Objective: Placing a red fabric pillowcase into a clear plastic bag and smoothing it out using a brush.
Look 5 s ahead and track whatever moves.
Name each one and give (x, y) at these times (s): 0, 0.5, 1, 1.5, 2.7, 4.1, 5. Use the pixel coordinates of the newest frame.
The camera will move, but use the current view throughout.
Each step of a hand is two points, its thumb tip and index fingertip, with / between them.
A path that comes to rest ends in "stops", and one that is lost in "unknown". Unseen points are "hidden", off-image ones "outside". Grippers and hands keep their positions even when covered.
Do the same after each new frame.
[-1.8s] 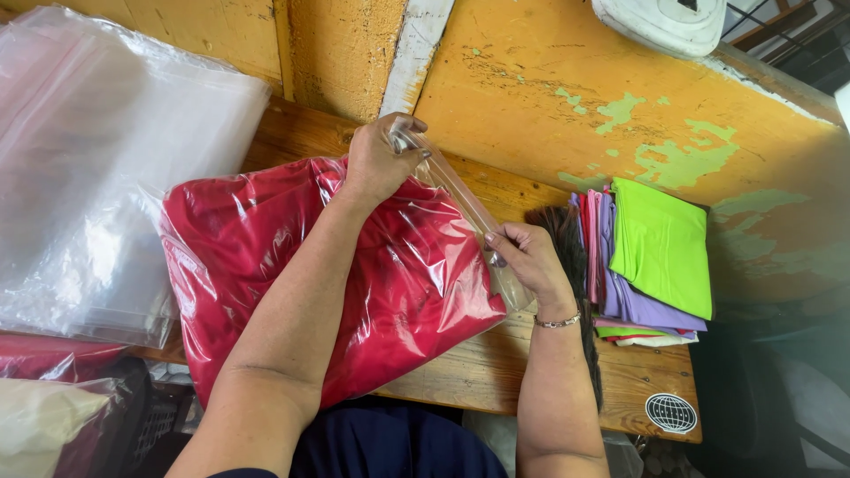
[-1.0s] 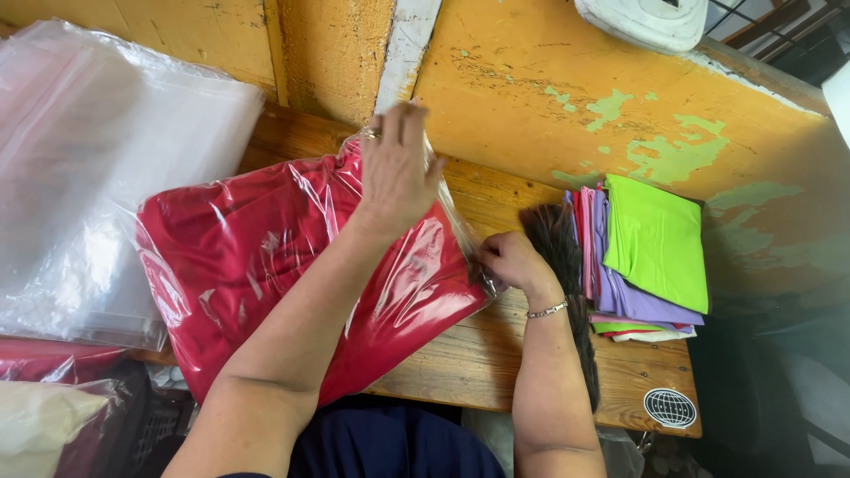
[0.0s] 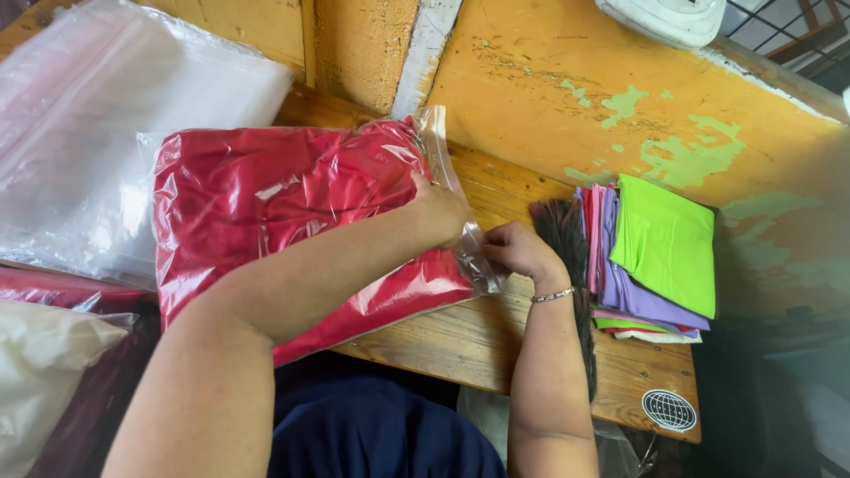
left hand: (441, 233)/(448, 213) (463, 225)/(454, 195) (465, 225)/(461, 197) (464, 223)/(463, 196) (461, 226)/(465, 197) (451, 230)/(464, 195) (450, 229)/(461, 194)
right hand: (481, 256)/(479, 261) (479, 236)/(478, 236) (475, 224)/(473, 225) (482, 223)/(481, 221) (476, 228)/(476, 229) (484, 227)/(482, 232) (483, 234)/(485, 236)

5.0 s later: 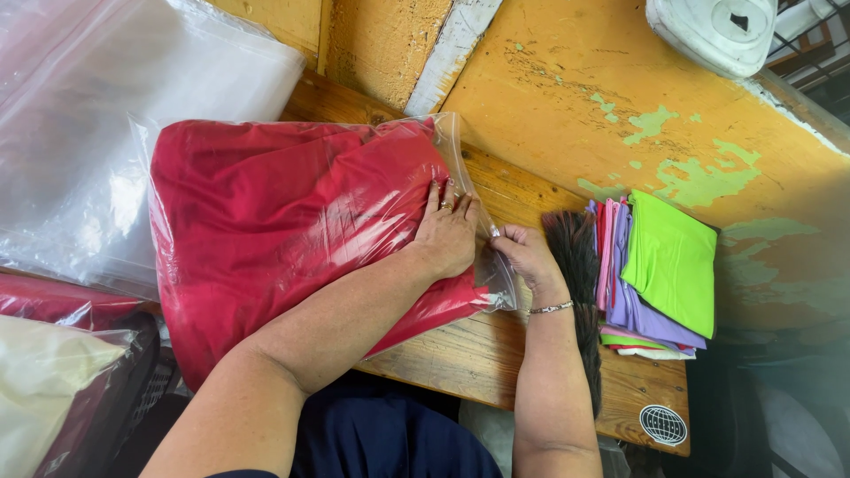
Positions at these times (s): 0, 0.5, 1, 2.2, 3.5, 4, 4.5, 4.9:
left hand: (462, 237)/(474, 200) (460, 237)/(473, 208) (468, 240)/(472, 212) (467, 237)/(472, 209) (465, 241)/(474, 213) (469, 237)/(473, 210) (489, 226)/(472, 221) (484, 230)/(468, 216)
right hand: (490, 240)/(492, 242) (491, 250)/(496, 257) (490, 263)/(497, 270) (515, 260)/(520, 261) (504, 314)/(499, 328) (487, 248)/(482, 246) (482, 247)/(480, 241) (491, 263)/(493, 266)

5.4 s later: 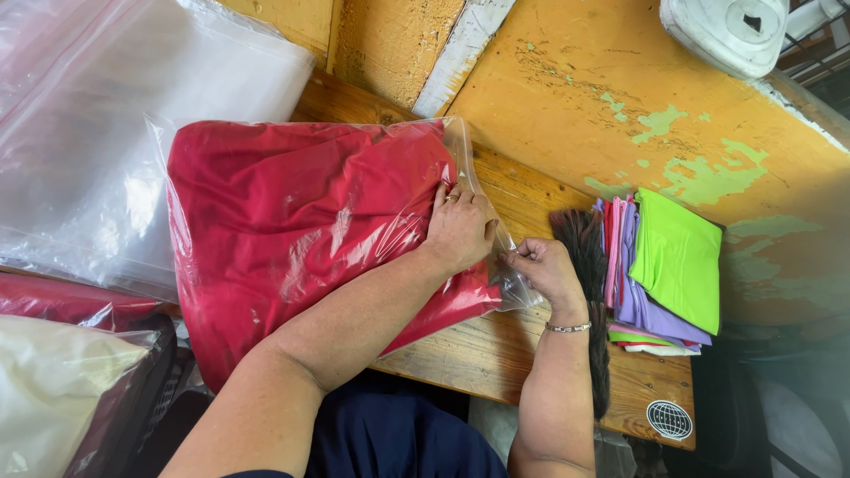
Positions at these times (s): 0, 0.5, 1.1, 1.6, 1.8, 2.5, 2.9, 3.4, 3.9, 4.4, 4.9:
red pillowcase in clear plastic bag: (329, 235) (327, 236) (345, 232) (416, 253) (418, 255) stops
dark feather duster: (591, 295) (591, 295) (591, 295) (591, 295) (586, 285) (418, 293) (562, 253) (488, 204) (397, 250) (372, 249) (527, 215)
left hand: (495, 225)/(480, 210) (508, 253)/(485, 206) (542, 249)/(540, 213) (459, 286)/(433, 233) (439, 291)/(419, 236) (419, 277)/(392, 196) (433, 277)/(399, 211) (424, 299)/(391, 212) (416, 292)/(381, 210) (427, 281)/(393, 207) (437, 278)/(402, 217)
right hand: (508, 260)/(512, 264) (525, 237)/(522, 261) (524, 245)/(520, 247) (589, 311)/(598, 317) (565, 340)/(589, 330) (452, 364)/(438, 333) (572, 296)/(577, 284) (516, 258)/(510, 242) (446, 311)/(433, 287) (423, 342)/(414, 314) (530, 286)/(536, 267)

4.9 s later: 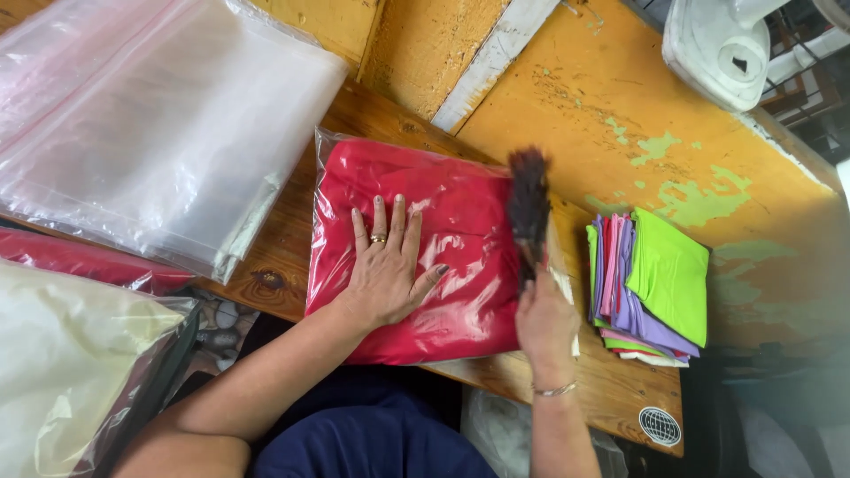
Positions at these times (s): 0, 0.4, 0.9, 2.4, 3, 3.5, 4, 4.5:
red pillowcase in clear plastic bag: (429, 251) (429, 251) (429, 251) (434, 256) (452, 238) (549, 204) (440, 216) (455, 259)
dark feather duster: (530, 223) (559, 243) (450, 245) (543, 294) (528, 368) (547, 292) (551, 370) (441, 209)
left hand: (448, 271)/(417, 215) (446, 277)/(410, 221) (413, 258)/(400, 198) (440, 186)/(450, 154) (489, 169)/(490, 167) (530, 248)/(556, 223) (478, 255)/(467, 208) (464, 257)/(457, 246)
right hand: (530, 289)/(535, 272) (562, 290)/(565, 283) (487, 317)/(479, 287) (555, 369)/(560, 349) (602, 430)/(590, 396) (562, 325)/(565, 303) (637, 448)/(628, 424) (479, 289)/(479, 277)

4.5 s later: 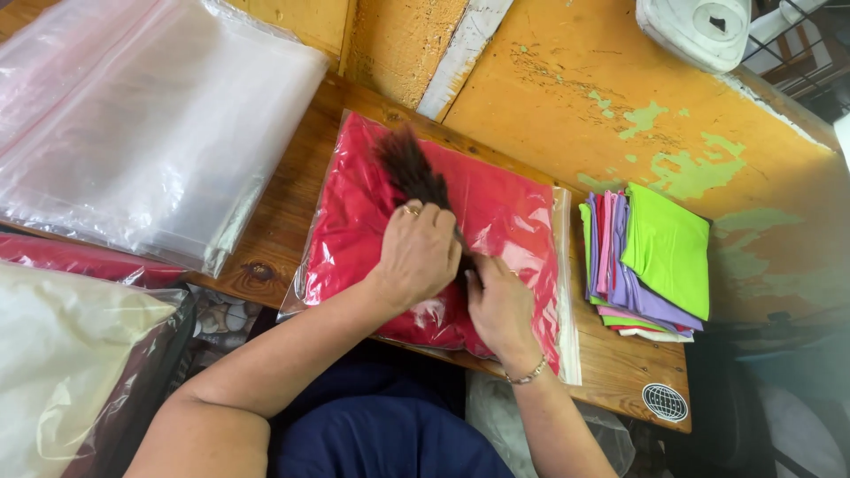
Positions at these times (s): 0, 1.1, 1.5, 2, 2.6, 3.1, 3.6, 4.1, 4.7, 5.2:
dark feather duster: (428, 195) (565, 247) (419, 233) (549, 246) (571, 275) (419, 232) (383, 241) (346, 299) (453, 222) (552, 231)
left hand: (453, 241)/(445, 231) (459, 253)/(445, 185) (431, 247)/(438, 195) (453, 246)/(446, 200) (469, 267)/(453, 224) (486, 269)/(479, 213) (488, 281)/(477, 225) (463, 260)/(459, 215) (460, 256)/(429, 186) (458, 254)/(434, 192)
right hand: (470, 273)/(470, 262) (549, 289)/(559, 294) (440, 312)/(439, 287) (529, 316)/(537, 299) (566, 322)/(574, 310) (455, 327)/(458, 312) (451, 302)/(450, 296) (438, 339)/(413, 318) (480, 298)/(475, 278) (545, 286)/(553, 276)

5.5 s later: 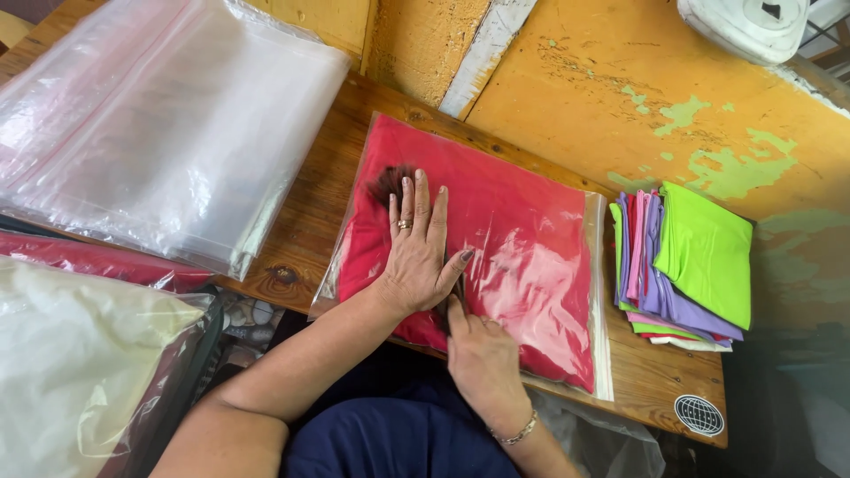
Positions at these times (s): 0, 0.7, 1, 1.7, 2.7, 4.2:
dark feather duster: (422, 239) (458, 255) (581, 260) (556, 243) (559, 231) (516, 248)
left hand: (469, 251)/(443, 188) (468, 250)/(445, 188) (475, 250)/(450, 191) (472, 247)/(447, 189) (476, 255)/(451, 211) (477, 247)/(448, 208)
right hand: (454, 334)/(454, 297) (492, 329)/(494, 297) (570, 312)/(576, 300) (543, 307)/(551, 290) (561, 298)/(565, 285) (510, 330)/(520, 300)

